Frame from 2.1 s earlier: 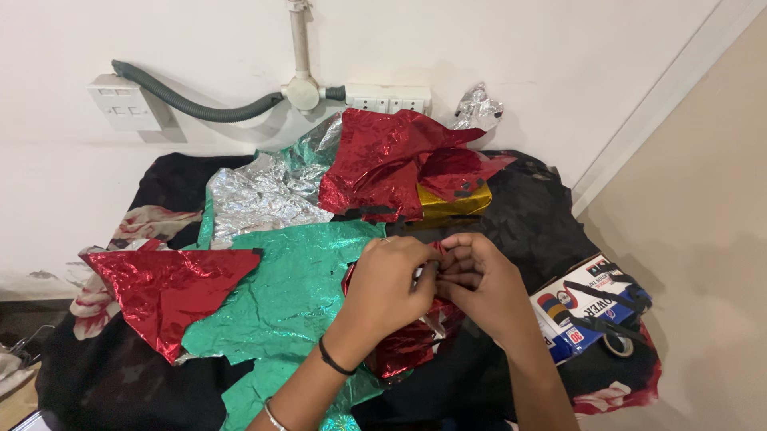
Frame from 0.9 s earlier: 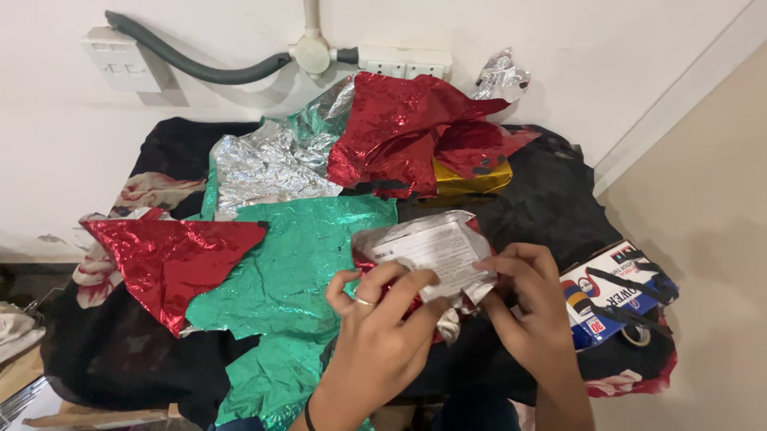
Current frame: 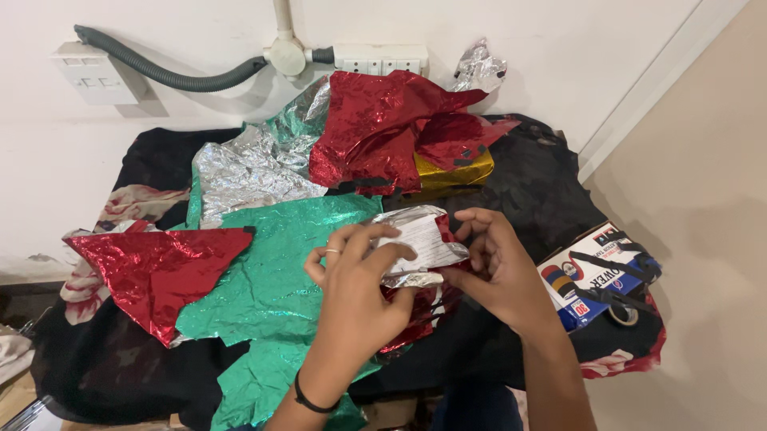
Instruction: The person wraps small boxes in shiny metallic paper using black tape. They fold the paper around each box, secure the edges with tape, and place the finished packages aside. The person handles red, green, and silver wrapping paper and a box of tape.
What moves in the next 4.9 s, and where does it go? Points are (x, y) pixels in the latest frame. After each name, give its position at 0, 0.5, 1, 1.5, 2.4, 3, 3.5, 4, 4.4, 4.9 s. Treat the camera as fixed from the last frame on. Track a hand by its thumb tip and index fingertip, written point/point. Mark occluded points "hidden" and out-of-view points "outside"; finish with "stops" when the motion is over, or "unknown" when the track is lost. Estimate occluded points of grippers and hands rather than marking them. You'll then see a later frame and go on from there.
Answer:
box wrapped in red foil: (410, 273) (403, 279) (397, 279) (396, 281) (390, 282) (395, 280) (388, 281) (397, 271) (397, 270) (392, 267)
left hand: (402, 293)/(407, 265) (340, 299)/(323, 238) (342, 293)/(336, 282) (369, 315)/(325, 250) (344, 247)/(313, 213) (357, 291)/(356, 252) (349, 285)/(301, 261) (366, 287)/(365, 271) (392, 303)/(373, 275) (407, 313)/(375, 277)
right hand: (443, 282)/(457, 217) (460, 293)/(477, 239) (421, 283)/(425, 266) (412, 280)/(436, 242) (420, 288)/(386, 278) (423, 289)/(386, 277) (422, 288)/(385, 277) (421, 289)/(391, 277) (420, 289)/(394, 275) (395, 251)/(389, 216)

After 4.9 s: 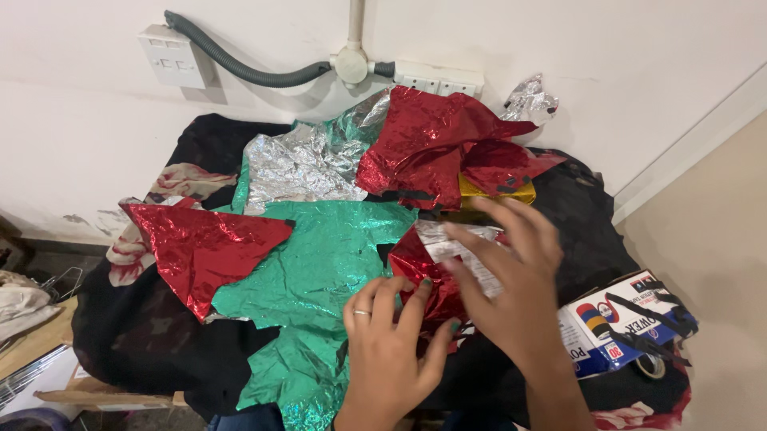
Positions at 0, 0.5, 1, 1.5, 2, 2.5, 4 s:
box wrapped in red foil: (443, 278) (436, 290) (444, 291) (450, 289) (457, 290) (436, 285) (431, 286)
left hand: (450, 325)/(425, 285) (437, 329)/(425, 285) (435, 331)/(422, 288) (441, 343)/(418, 285) (412, 330)/(417, 290) (408, 328)/(400, 287) (402, 331)/(393, 291)
right hand: (450, 263)/(450, 228) (439, 258)/(424, 261) (449, 315)/(424, 275) (455, 319)/(434, 287) (527, 380)/(506, 355) (696, 387)/(694, 369) (693, 333)/(682, 332)

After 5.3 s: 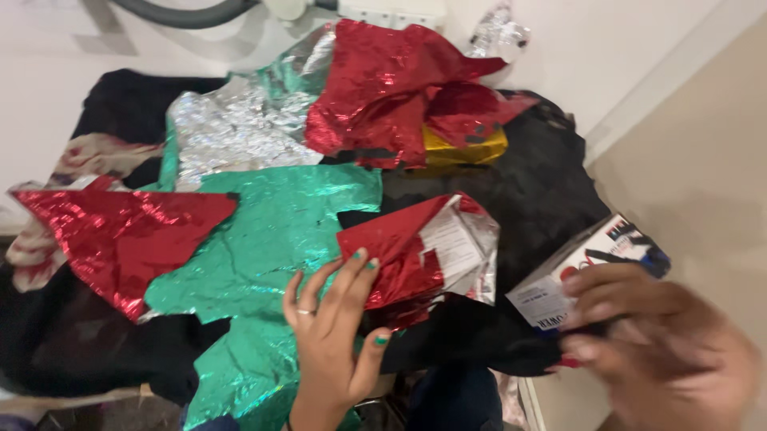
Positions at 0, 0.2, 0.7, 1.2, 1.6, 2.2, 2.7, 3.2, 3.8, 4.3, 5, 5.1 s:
box wrapped in red foil: (417, 257) (416, 256) (407, 257) (394, 259) (400, 260) (396, 262) (412, 263) (409, 267) (416, 269) (417, 269) (419, 272) (421, 274)
black tape strip: (585, 329) (448, 282) (402, 257) (385, 256) (388, 253) (381, 246) stops
left hand: (387, 325)/(369, 265) (394, 325)/(374, 264) (397, 326)/(373, 266) (398, 328)/(373, 267) (400, 341)/(378, 268) (399, 334)/(385, 285) (390, 322)/(386, 284) (419, 260)/(399, 206) (439, 269)/(430, 207) (436, 258)/(432, 218) (433, 255)/(436, 209) (431, 257)/(438, 208)
right hand: (574, 344)/(601, 319) (447, 306)/(450, 271) (399, 267)/(410, 234) (391, 269)/(391, 253) (397, 271)/(396, 257) (394, 265)/(389, 250) (459, 282)/(489, 224) (461, 268)/(469, 244) (475, 291)/(479, 235) (463, 287)/(460, 237) (450, 240)/(446, 218) (451, 238)/(446, 223)

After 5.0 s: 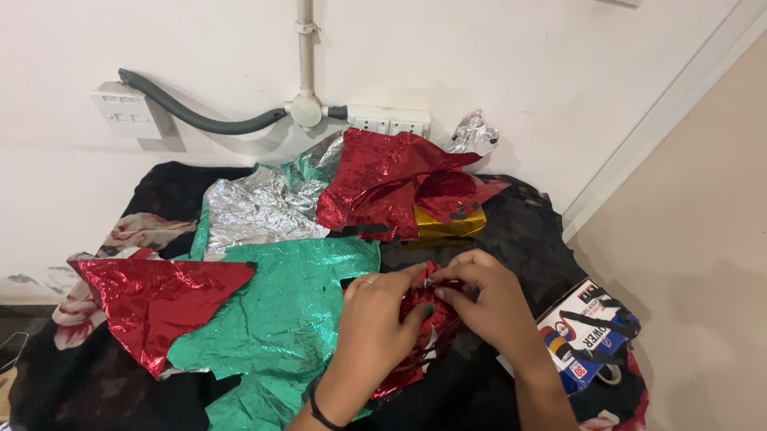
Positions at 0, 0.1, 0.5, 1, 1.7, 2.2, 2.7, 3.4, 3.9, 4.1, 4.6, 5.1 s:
box wrapped in red foil: (413, 323) (415, 325) (407, 325) (406, 322) (401, 317) (396, 313) (402, 304) stops
black tape strip: hidden hidden hidden hidden hidden hidden hidden (614, 301) (604, 299) (600, 297) (605, 299) (599, 302)
left hand: (424, 307)/(425, 267) (423, 309)/(427, 266) (418, 307)/(426, 264) (418, 306)/(427, 283) (420, 306)/(439, 278) (461, 363)/(436, 288) (446, 343)/(437, 295) (447, 342)/(438, 296) (445, 345)/(436, 297) stops
right hand: (441, 294)/(436, 276) (440, 293)/(436, 280) (439, 312)/(441, 266) (444, 302)/(432, 270) (442, 298)/(438, 270) (451, 292)/(445, 284) (502, 358)/(501, 327) (606, 358)/(610, 356) (596, 304)/(606, 297) (602, 304)/(609, 301) (592, 290)/(595, 298) (584, 291)/(578, 289)

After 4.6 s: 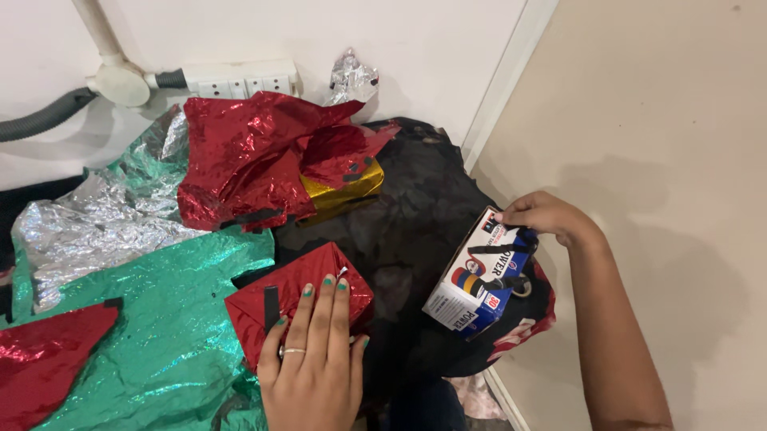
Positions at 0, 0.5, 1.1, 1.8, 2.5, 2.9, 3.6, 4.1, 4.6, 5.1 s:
black tape strip: (512, 223) (507, 226) (513, 225) (528, 233) (563, 222) (502, 227) (365, 272) (347, 268) (348, 265) (347, 273)
left hand: (359, 332)/(335, 284) (358, 333)/(333, 283) (360, 334)/(334, 283) (361, 330)/(335, 282) (371, 332)/(350, 282) (381, 341)/(352, 287) (390, 349)/(335, 285) (391, 349)/(332, 286) (394, 349)/(334, 287) (385, 348)/(347, 290)
right hand: (499, 218)/(503, 224) (493, 220)/(488, 218) (520, 201)/(523, 210) (548, 242)/(547, 241) (580, 225)/(579, 224) (516, 239)/(505, 223) (376, 283)/(363, 271) (352, 281)/(330, 232) (367, 276)/(359, 269) (377, 299)/(357, 250)

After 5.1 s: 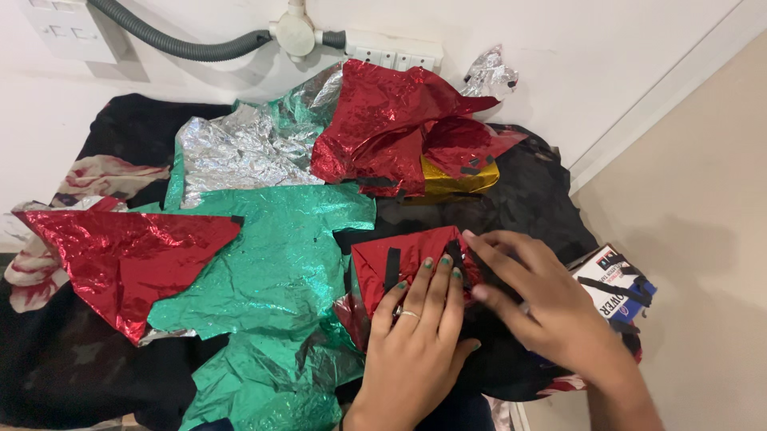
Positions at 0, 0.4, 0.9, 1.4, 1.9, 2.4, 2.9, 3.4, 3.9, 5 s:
box wrapped in red foil: (410, 281) (407, 282) (408, 285) (411, 280) (383, 276) (373, 267) (418, 269) (443, 262) (505, 249) (538, 202)
green foil sheet: (264, 273) (264, 273) (264, 273) (264, 273) (264, 273) (264, 273) (264, 273) (262, 294) stops
left hand: (471, 343)/(455, 276) (472, 333)/(451, 276) (466, 363)/(452, 286) (385, 334)/(324, 253) (341, 272)/(350, 241) (310, 262)/(351, 244) (345, 271)/(363, 258) (353, 274)/(344, 259) (360, 272)/(354, 263) (372, 240)/(330, 216)
right hand: (480, 293)/(472, 241) (459, 303)/(454, 247) (506, 321)/(524, 248) (490, 306)/(468, 264) (501, 281)/(461, 257) (490, 301)/(466, 270) (416, 323)/(487, 272) (410, 296)/(440, 266) (476, 251)/(499, 232) (481, 203)/(504, 171)

